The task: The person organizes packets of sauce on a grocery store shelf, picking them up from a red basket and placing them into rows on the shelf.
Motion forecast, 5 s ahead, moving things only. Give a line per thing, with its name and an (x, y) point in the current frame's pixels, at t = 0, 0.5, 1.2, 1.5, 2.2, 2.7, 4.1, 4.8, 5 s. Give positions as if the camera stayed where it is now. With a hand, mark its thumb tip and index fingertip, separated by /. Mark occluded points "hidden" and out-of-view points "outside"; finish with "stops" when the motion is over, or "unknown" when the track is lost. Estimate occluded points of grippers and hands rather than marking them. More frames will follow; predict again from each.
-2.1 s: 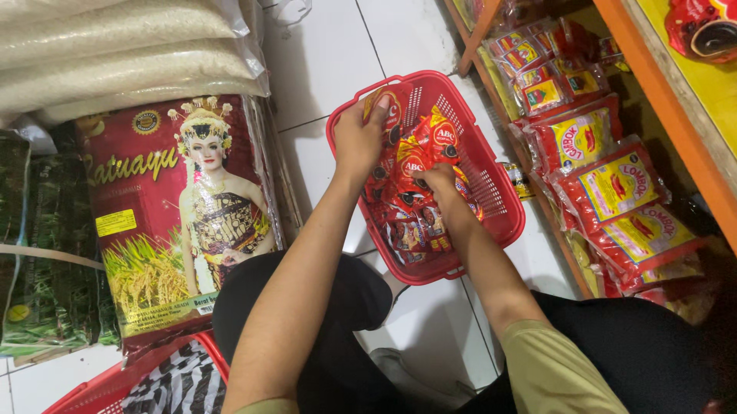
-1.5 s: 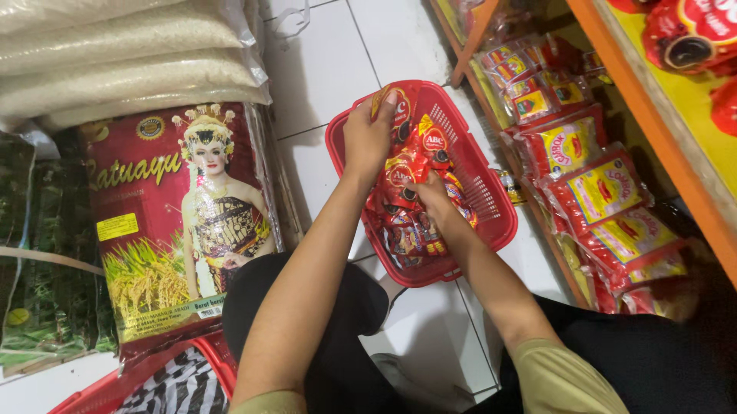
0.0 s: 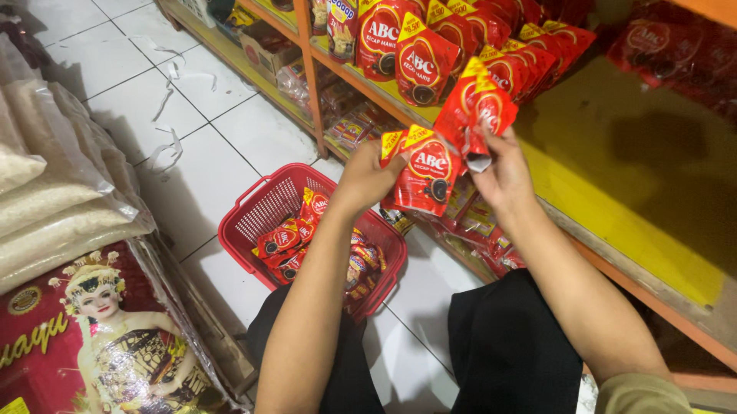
bunch of red ABC sauce packets: (421, 173) (405, 158) (394, 156) (386, 148) (407, 151) (408, 147) (377, 134) stops
red ABC sauce packet: (476, 112) (440, 148) (438, 147) (476, 103) (469, 103) (472, 97) (472, 102) (473, 94) (480, 94)
left hand: (407, 155)/(411, 153) (390, 144)/(395, 145) (384, 152)/(379, 158) (375, 144)/(372, 141) (395, 146)/(392, 145) (395, 144)/(392, 141) (363, 130)/(361, 128) (361, 131)/(360, 131) (355, 131)/(354, 135)
right hand: (486, 127)/(487, 111) (443, 151)/(443, 129) (439, 148)/(434, 140) (482, 105)/(485, 96) (468, 109)/(469, 110) (478, 111)/(490, 108) (456, 126)/(475, 113) (470, 112)/(490, 95) (467, 115)/(485, 106)

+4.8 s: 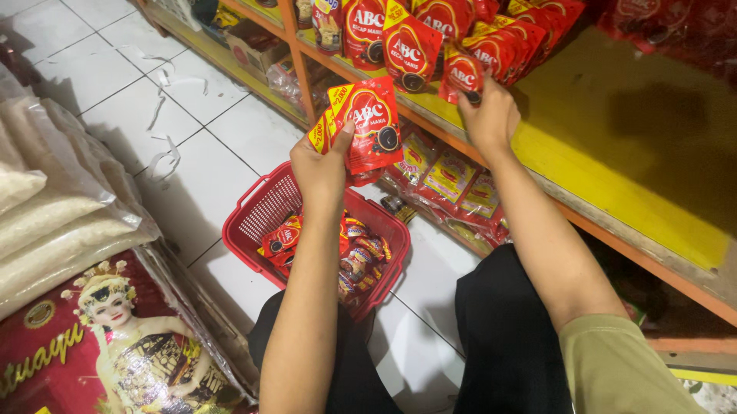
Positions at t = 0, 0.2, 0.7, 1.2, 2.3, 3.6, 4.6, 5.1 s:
bunch of red ABC sauce packets: (365, 127) (361, 127) (357, 128) (362, 129) (385, 132) (506, 136) (512, 145) (509, 137)
red ABC sauce packet: hidden hidden hidden hidden hidden (609, 125) (575, 52) (613, 37)
left hand: (349, 123)/(349, 123) (343, 124)/(343, 127) (340, 125)/(339, 131) (348, 126)/(346, 124) (371, 128)/(365, 126) (501, 112)/(498, 112) (510, 120)/(509, 124) (508, 112)/(510, 115)
right hand: (460, 95)/(479, 75) (457, 97)/(475, 87) (448, 96)/(457, 74) (451, 96)/(461, 77) (521, 70)/(501, 78) (601, 142)/(603, 139) (571, 75)/(582, 69) (540, 120)/(538, 131)

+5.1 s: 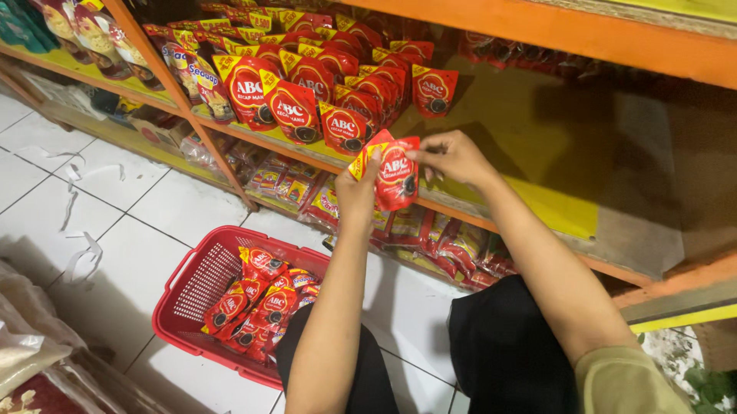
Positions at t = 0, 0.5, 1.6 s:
red ABC sauce packet: (397, 171) (426, 115) (428, 100)
right hand: (411, 152)/(415, 161) (421, 133)/(442, 120) (408, 159)/(405, 151)

